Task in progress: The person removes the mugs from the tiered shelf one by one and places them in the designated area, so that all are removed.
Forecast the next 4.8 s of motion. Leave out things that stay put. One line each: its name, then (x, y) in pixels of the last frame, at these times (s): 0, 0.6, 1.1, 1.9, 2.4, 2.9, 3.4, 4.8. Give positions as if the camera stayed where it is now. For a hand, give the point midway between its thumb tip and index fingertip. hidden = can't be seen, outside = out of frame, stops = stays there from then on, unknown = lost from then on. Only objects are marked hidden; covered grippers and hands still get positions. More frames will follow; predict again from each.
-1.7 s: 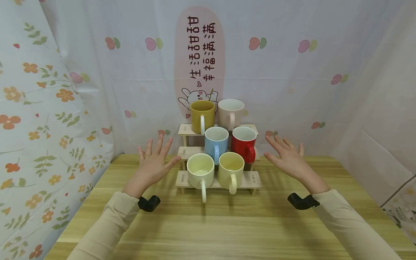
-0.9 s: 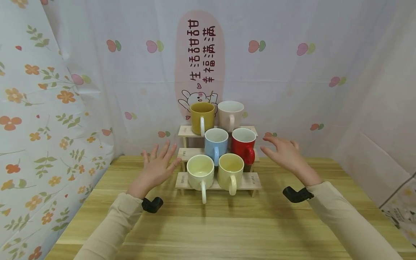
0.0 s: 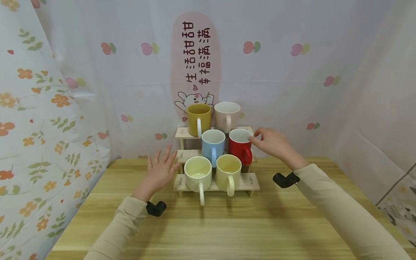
pale pink mug: (227, 116) (227, 116) (227, 116) (227, 116) (225, 114) (225, 115) (225, 113) (254, 110)
right hand: (254, 138) (245, 131) (241, 128) (228, 125) (228, 125) (229, 123) (232, 121) (261, 119)

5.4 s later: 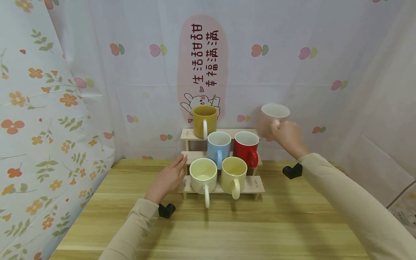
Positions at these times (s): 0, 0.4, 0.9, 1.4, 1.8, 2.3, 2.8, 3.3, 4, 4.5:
pale pink mug: (273, 120) (275, 129) (273, 138) (272, 145) (269, 151) (266, 155) (265, 155) (264, 155) (261, 160) (261, 160)
right hand: (282, 130) (283, 138) (280, 146) (277, 153) (273, 160) (271, 164) (269, 167) (267, 167) (268, 164) (276, 161)

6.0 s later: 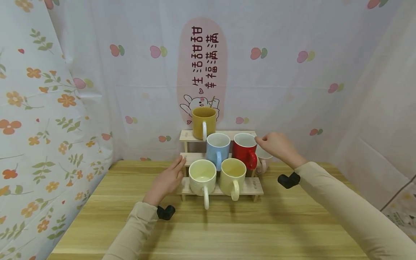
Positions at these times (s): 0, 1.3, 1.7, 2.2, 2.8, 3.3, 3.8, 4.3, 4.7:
mustard yellow mug with white handle: (204, 123) (204, 123) (204, 123) (204, 123) (203, 122) (203, 122) (202, 118) (205, 114) (213, 111)
right hand: (263, 146) (232, 137) (223, 135) (211, 131) (205, 133) (205, 132) (206, 127) (212, 122) (221, 117)

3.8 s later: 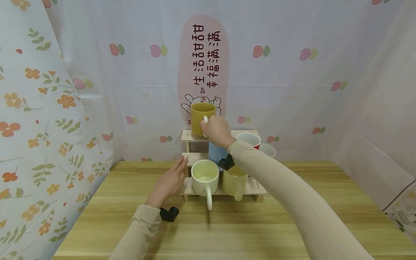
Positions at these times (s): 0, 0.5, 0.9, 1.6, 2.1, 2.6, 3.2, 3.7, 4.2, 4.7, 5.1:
mustard yellow mug with white handle: (203, 118) (207, 114) (215, 111) (234, 107) (248, 109) (261, 111) (283, 118) (293, 132) (297, 146) (291, 159) (290, 162)
right hand: (208, 128) (214, 122) (224, 117) (244, 114) (258, 115) (270, 119) (293, 128) (302, 143) (305, 158) (298, 168) (296, 172)

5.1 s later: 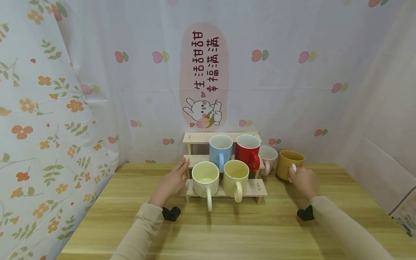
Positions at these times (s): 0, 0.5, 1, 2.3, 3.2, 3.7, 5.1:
mustard yellow mug with white handle: (290, 165) (286, 161) (281, 161) (286, 159) stops
right hand: (298, 175) (294, 174) (291, 176) (293, 172) (290, 166) (289, 162) (269, 159)

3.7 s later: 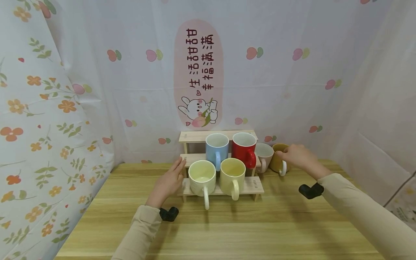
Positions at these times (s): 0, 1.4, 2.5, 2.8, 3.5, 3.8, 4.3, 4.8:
red mug: (244, 149) (244, 149) (244, 149) (245, 149) (253, 148) (257, 149) (266, 151) (275, 155)
right hand: (285, 159) (265, 156) (256, 161) (258, 160) (269, 158) (273, 158) (283, 160) (293, 166)

